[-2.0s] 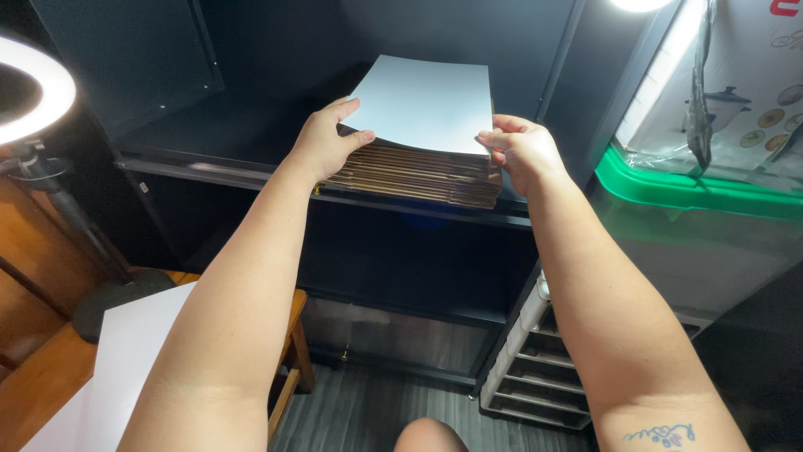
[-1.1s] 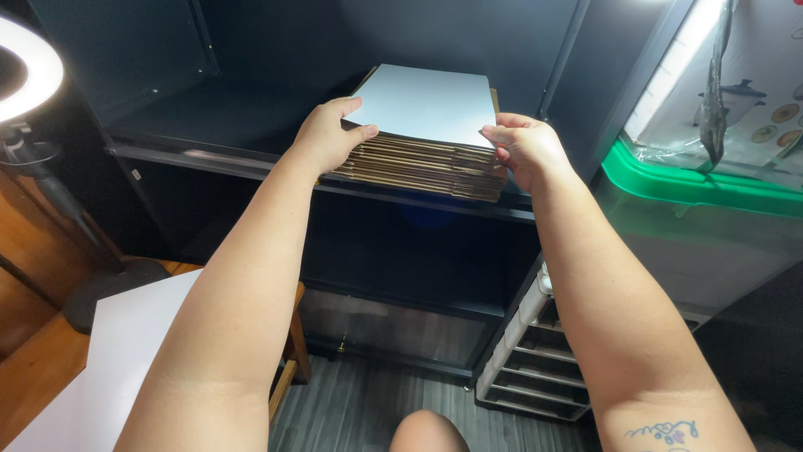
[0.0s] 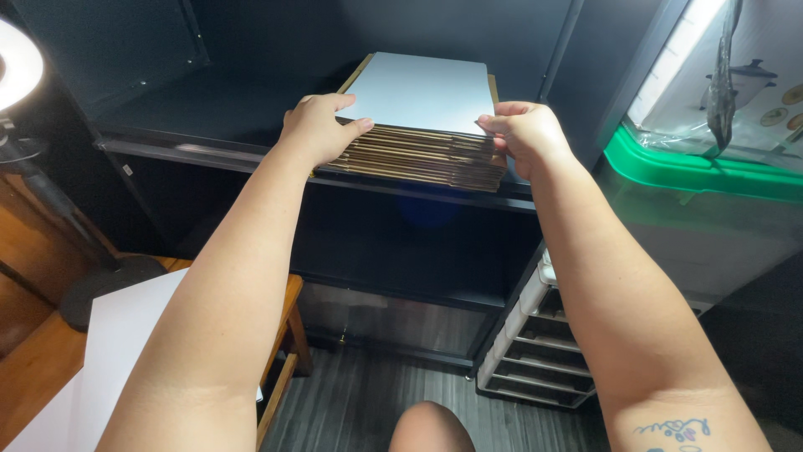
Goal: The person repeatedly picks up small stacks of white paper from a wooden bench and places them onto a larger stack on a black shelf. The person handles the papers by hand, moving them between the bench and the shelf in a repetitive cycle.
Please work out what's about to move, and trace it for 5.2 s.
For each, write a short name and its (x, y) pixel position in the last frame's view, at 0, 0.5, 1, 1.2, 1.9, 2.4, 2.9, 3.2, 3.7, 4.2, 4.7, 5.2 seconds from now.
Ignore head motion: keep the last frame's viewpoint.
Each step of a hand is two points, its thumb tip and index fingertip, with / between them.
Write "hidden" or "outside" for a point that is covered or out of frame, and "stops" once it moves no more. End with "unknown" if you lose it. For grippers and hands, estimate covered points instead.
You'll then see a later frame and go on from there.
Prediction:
white glossy paper sheets: (125, 326) (125, 326) (125, 326) (125, 326) (93, 394) (59, 407) (65, 401) stops
left hand: (366, 123)/(350, 101) (348, 118)/(339, 106) (285, 271)/(283, 262) (200, 352)/(195, 341) outside/(50, 450) outside outside/(57, 451) outside/(57, 449) outside/(58, 449) outside/(60, 449) outside/(56, 447) outside/(56, 442)
right hand: (479, 124)/(494, 112) (483, 143)/(483, 133) (413, 220)/(409, 208) (363, 271)/(358, 258) (215, 428)/(213, 380) (208, 431)/(214, 373) (214, 425)/(217, 375) stops

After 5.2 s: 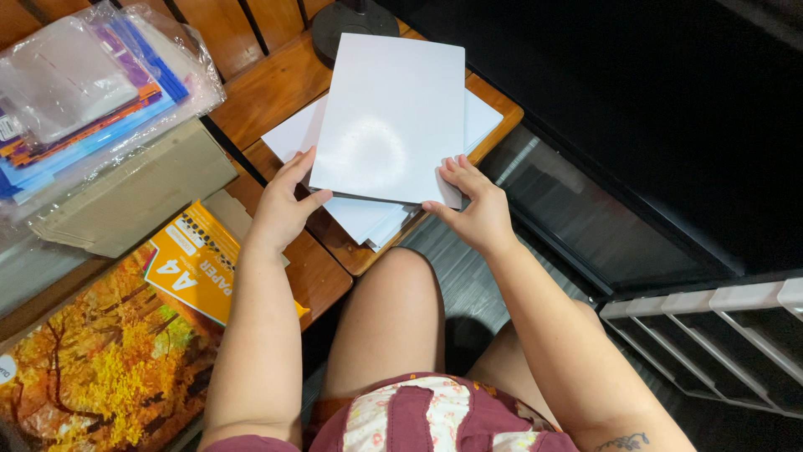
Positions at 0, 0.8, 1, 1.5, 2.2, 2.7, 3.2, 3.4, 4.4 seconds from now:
left hand: (330, 192)/(310, 149) (319, 191)/(313, 151) (315, 191)/(312, 152) (308, 190)/(313, 153) (311, 191)/(314, 153) (327, 186)/(309, 145) (364, 195)/(331, 151) (373, 185)/(331, 146) (371, 192)/(332, 154)
right hand: (422, 207)/(442, 170) (421, 207)/(442, 169) (421, 208)/(440, 169) (421, 208)/(441, 169) (422, 207)/(441, 169) (423, 208)/(442, 170) (424, 207)/(443, 170) (430, 196)/(462, 162) (447, 180)/(468, 156)

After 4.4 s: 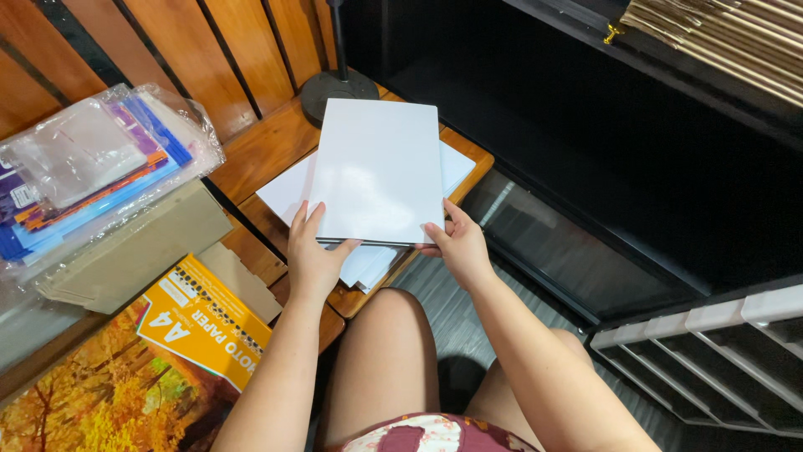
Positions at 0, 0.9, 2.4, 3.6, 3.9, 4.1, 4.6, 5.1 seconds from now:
white glossy paper sheets: (378, 168) (379, 168) (381, 167) (390, 166) (392, 166) (391, 164) (388, 164) (388, 123)
left hand: (358, 239)/(321, 207) (358, 239)/(321, 207) (357, 240)/(318, 208) (376, 238)/(331, 200) (376, 238)/(332, 200) (375, 235)/(329, 198) (365, 235)/(322, 194) (350, 221)/(296, 166)
right hand: (428, 225)/(445, 203) (429, 226)/(446, 202) (436, 222)/(448, 200) (455, 204)/(453, 201) (450, 208)/(449, 198) (449, 210)/(449, 202) (443, 209)/(448, 193) (466, 182)/(468, 158)

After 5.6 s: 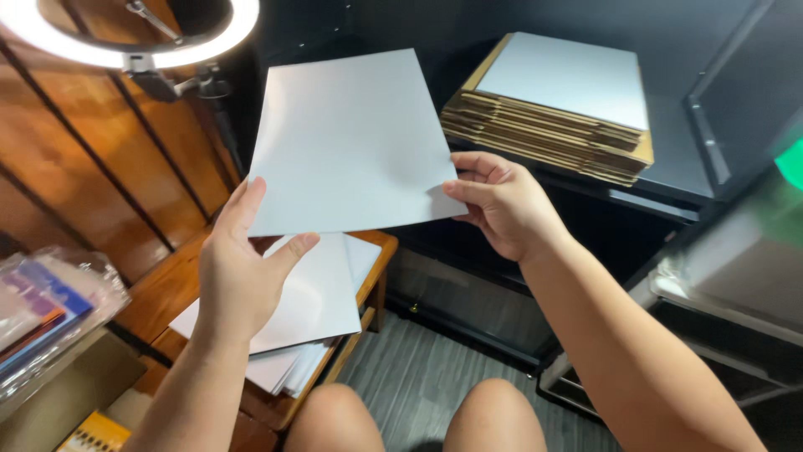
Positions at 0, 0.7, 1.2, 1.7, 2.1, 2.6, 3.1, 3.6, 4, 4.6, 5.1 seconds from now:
white glossy paper sheets: (351, 141) (562, 48) (584, 61) (583, 68) (581, 70) (583, 72) (579, 75) (577, 90) (577, 90) (577, 90) hidden
white glossy paper sheets: (305, 289) (305, 289) (305, 289) (305, 289) (305, 289) (305, 289) (305, 289) (305, 289) (305, 289) (286, 275) (257, 284)
left hand: (311, 234)/(252, 185) (498, 106)/(464, 52) (520, 95)/(500, 53) (522, 97)/(500, 62) (520, 99)/(499, 64) (518, 97)/(495, 69) (496, 97)/(492, 85) (477, 118)/(483, 117) (352, 274)/(352, 269) (254, 353)/(218, 337) (261, 356)/(217, 341)
right hand: (443, 186)/(445, 158) (622, 107)/(643, 87) (633, 103)/(649, 87) (631, 104)/(645, 90) (631, 106)/(643, 94) (632, 107)/(642, 103) (633, 113)/(647, 105) (654, 125)/(661, 114) (512, 201)/(516, 192) (342, 318)/(341, 297) (324, 345)/(327, 304)

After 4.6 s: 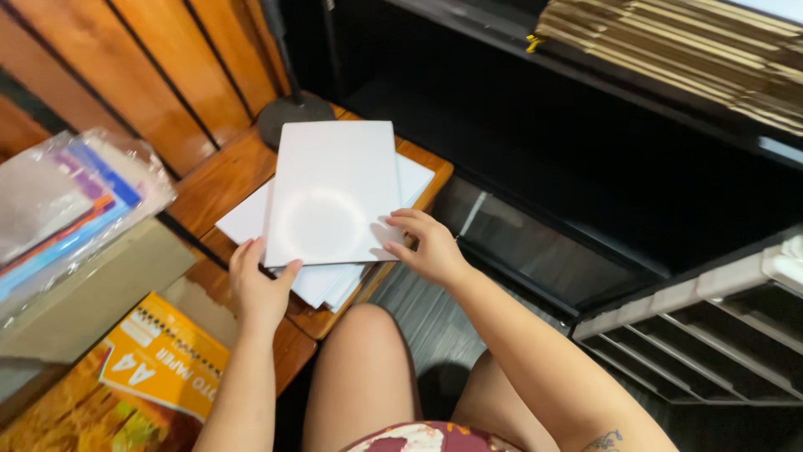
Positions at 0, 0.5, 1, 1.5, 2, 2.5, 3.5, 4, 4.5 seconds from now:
white glossy paper sheets: (334, 191) (314, 193) (314, 192) (315, 190) (319, 190) stops
left hand: (296, 263)/(261, 242) (302, 267)/(261, 246) (304, 265)/(260, 242) (305, 265)/(260, 242) (298, 262)/(260, 242) (275, 261)/(260, 242) (270, 259)/(263, 238) (277, 259)/(261, 241) (282, 257)/(260, 240)
right hand: (387, 244)/(388, 221) (366, 268)/(372, 226) (365, 264)/(370, 231) (365, 261)/(373, 233) stops

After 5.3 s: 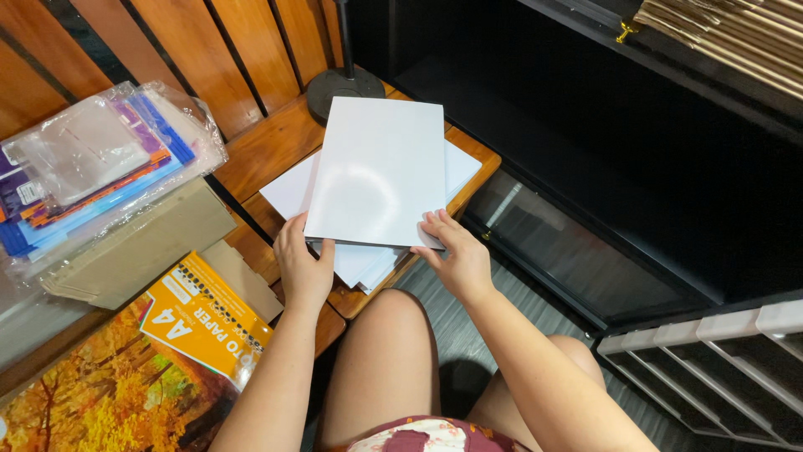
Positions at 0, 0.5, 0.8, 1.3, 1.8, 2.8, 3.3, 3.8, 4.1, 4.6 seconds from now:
white glossy paper sheets: (380, 168) (380, 168) (380, 167) (380, 168) (382, 169) (392, 172) (394, 172) (397, 168) (394, 167) (398, 136)
left hand: (326, 238)/(305, 215) (325, 238)/(305, 214) (325, 237)/(305, 214) (326, 236)/(305, 210) (327, 236)/(308, 211) (325, 236)/(332, 227) (342, 250)/(332, 242) (354, 219)/(324, 210) (377, 234)/(329, 196) (367, 224)/(311, 170)
right hand: (410, 247)/(421, 225) (411, 247)/(420, 227) (416, 245)/(425, 227) (421, 243)/(451, 209) (436, 231)/(452, 210) (460, 219)/(468, 203) (463, 211)/(467, 201) (461, 198)/(460, 196) (458, 203)/(457, 193) (471, 185)/(475, 162)

